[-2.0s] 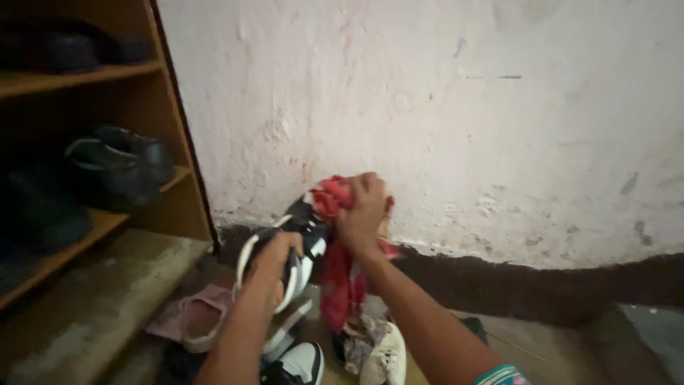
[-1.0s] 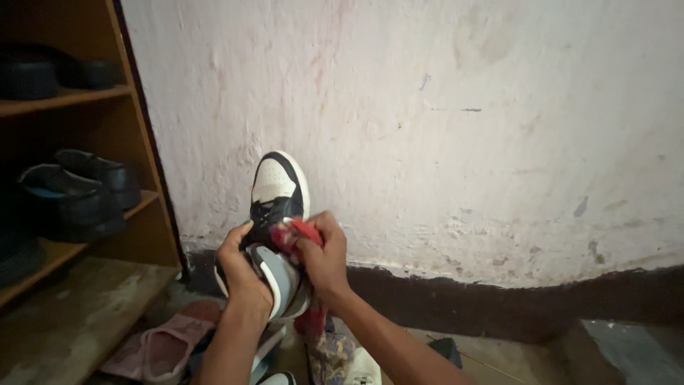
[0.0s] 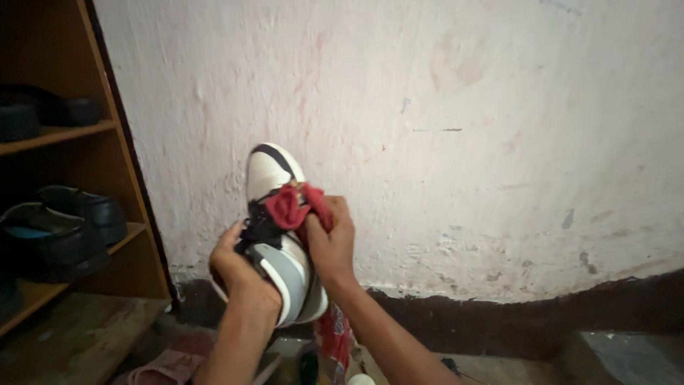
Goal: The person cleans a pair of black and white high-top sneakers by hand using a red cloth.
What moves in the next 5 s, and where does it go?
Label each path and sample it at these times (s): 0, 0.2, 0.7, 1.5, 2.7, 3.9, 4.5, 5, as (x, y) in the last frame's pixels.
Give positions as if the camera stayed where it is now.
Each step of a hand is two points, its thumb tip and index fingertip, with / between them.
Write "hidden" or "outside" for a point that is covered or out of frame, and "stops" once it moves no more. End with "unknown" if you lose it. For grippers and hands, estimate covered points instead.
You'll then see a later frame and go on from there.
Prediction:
black and white high-top sneaker: (276, 233) (250, 221) (260, 231) (244, 238) (269, 247) (269, 238) (244, 238) (247, 254)
red patterned cloth: (305, 225) (294, 259) (322, 252) (321, 301) (320, 265) (309, 251) (299, 340) (309, 257)
left hand: (238, 222)/(257, 213) (208, 224)/(239, 211) (219, 214)/(247, 205) (199, 227)/(235, 219) (237, 226)/(265, 229) (244, 231)/(261, 234) (217, 232)/(238, 232) (226, 222)/(244, 223)
right hand: (312, 214)/(310, 200) (291, 240)/(283, 226) (320, 210)/(308, 197) (311, 255)/(289, 260) (327, 211)/(313, 184) (317, 237)/(319, 198) (291, 295)/(292, 293) (318, 223)/(310, 217)

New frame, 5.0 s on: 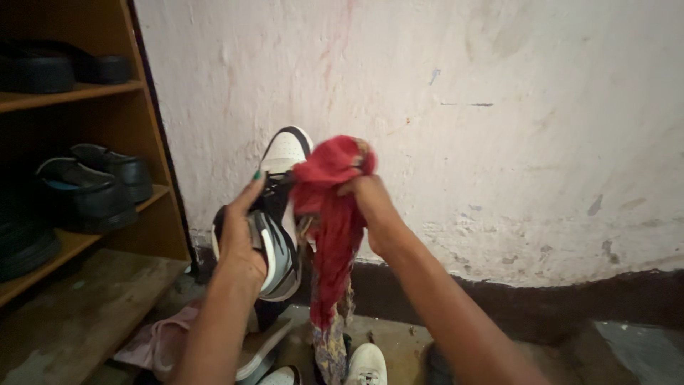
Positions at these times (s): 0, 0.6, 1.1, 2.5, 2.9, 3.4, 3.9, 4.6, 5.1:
black and white high-top sneaker: (274, 212) (278, 207) (272, 199) (304, 197) (286, 202) (261, 192) (279, 199) (279, 194) (282, 211)
red patterned cloth: (333, 219) (316, 232) (309, 221) (363, 200) (304, 199) (342, 289) (310, 202) (337, 229) (344, 179)
left hand: (255, 178)/(271, 181) (290, 194)/(295, 197) (274, 181)/(278, 177) (267, 175)/(300, 177) (256, 181)/(289, 178) (224, 182)/(255, 181) (247, 190)/(282, 192) (252, 181)/(278, 183) (310, 223)/(321, 227)
right hand: (345, 185)/(336, 180) (320, 186)/(333, 179) (346, 331)/(344, 323) (384, 178)/(392, 169) (309, 216)/(306, 186) (336, 254)/(324, 260) (321, 206)/(322, 167) (356, 210)/(342, 198) (344, 213)/(332, 168)

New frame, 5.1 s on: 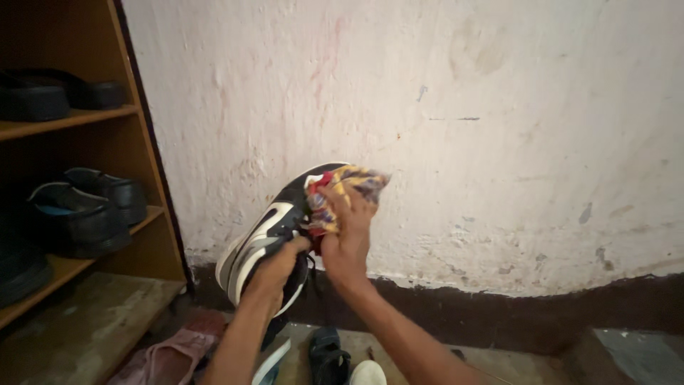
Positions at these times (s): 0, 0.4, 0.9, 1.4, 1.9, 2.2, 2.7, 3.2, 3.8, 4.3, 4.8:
black and white high-top sneaker: (278, 230) (269, 234) (271, 243) (267, 246) (268, 252) (255, 255) (246, 253) (265, 248) (245, 250) (237, 250) (259, 257)
red patterned cloth: (337, 198) (325, 245) (342, 213) (255, 238) (333, 215) (307, 220) (252, 236) (352, 231) (246, 273) (357, 234) (324, 218)
left hand: (305, 241)/(316, 244) (299, 250)/(308, 259) (328, 266)/(318, 244) (308, 275)/(304, 254) (313, 281)/(307, 265) (305, 289)/(298, 276) (297, 288)/(282, 253) (308, 286)/(300, 271) (291, 271)/(292, 256) (254, 249)/(280, 240) (306, 298)/(299, 280)
right hand: (338, 231)/(325, 187) (345, 232)/(337, 216) (359, 210)/(340, 186) (267, 267)/(236, 260) (351, 201)/(337, 179) (321, 218)/(291, 202) (250, 257)/(234, 239) (368, 196)/(352, 187) (248, 276)/(234, 267) (381, 163)/(359, 164) (334, 194)/(328, 171)

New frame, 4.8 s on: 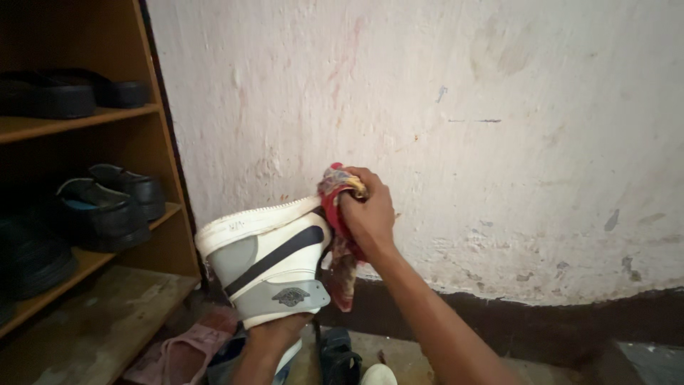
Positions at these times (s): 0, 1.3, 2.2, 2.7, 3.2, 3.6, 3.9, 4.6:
red patterned cloth: (339, 219) (315, 210) (385, 236) (337, 218) (288, 231) (369, 238) (330, 206) (352, 217)
left hand: (317, 299)/(310, 281) (312, 286)/(304, 269) (307, 287)/(299, 273) (310, 294)/(303, 280) (303, 286)/(296, 273) (303, 288)/(297, 278) (312, 288)/(305, 280) (261, 269)/(278, 260)
right hand: (349, 195)/(343, 172) (330, 200)/(308, 178) (406, 203)/(406, 197) (353, 200)/(341, 180) (284, 231)/(278, 199) (383, 214)/(373, 197) (340, 196)/(331, 179) (362, 206)/(364, 182)

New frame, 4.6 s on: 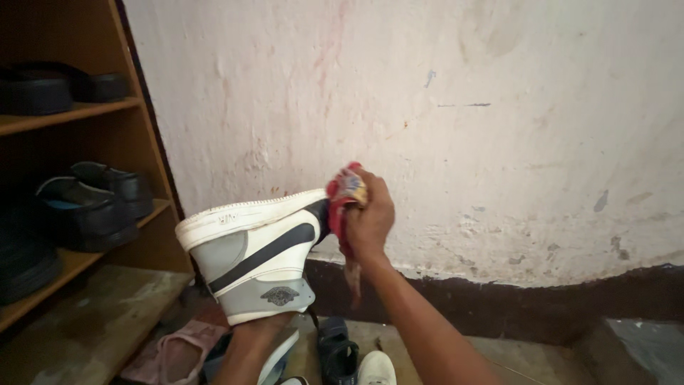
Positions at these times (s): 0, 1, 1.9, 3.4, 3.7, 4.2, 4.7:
black and white high-top sneaker: (259, 251) (238, 238) (248, 223) (247, 233) (269, 222) (279, 237) (288, 221)
red patterned cloth: (344, 209) (274, 208) (368, 225) (339, 253) (366, 189) (331, 222) (377, 191)
left hand: (255, 264)/(271, 255) (258, 258)/(274, 240) (278, 230)/(275, 226) (292, 254)/(279, 245) (279, 233)/(280, 236) (294, 250)/(297, 249) (282, 225)/(288, 225)
right hand: (354, 197)/(355, 172) (286, 207)/(263, 180) (380, 193)/(381, 174) (360, 208)/(350, 190) (380, 182)/(378, 157) (328, 194)/(321, 173) (393, 163)/(391, 139)

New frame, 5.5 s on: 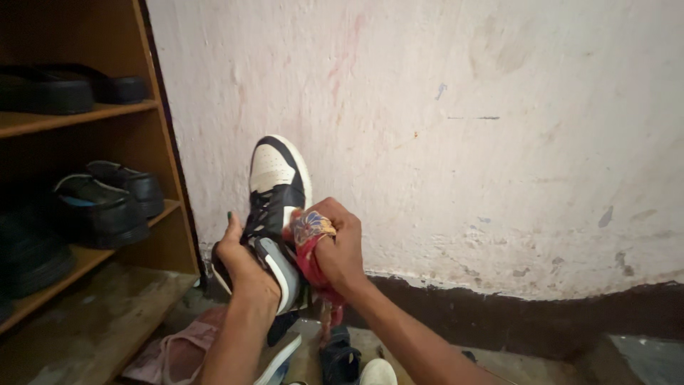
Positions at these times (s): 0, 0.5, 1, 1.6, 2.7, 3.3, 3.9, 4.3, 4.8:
black and white high-top sneaker: (269, 219) (275, 222) (261, 219) (258, 211) (261, 211) (269, 212) (267, 212) (278, 216) (258, 217)
red patterned cloth: (312, 248) (324, 227) (290, 257) (335, 252) (330, 268) (306, 268) (331, 246) (316, 242) (327, 295)
left hand: (234, 211)/(272, 204) (241, 207)/(275, 205) (222, 211)/(262, 205) (207, 208)/(254, 198) (221, 208)/(256, 194) (251, 205)/(270, 200) (226, 207)/(264, 197) (239, 215)/(272, 209) (217, 216)/(252, 206)
right hand: (315, 230)/(304, 219) (335, 194)/(317, 176) (288, 237)/(266, 230) (333, 209)/(315, 213) (322, 216)/(303, 220) (308, 226)/(293, 223) (341, 206)/(328, 201) (327, 229)/(320, 208) (329, 233)/(319, 236)

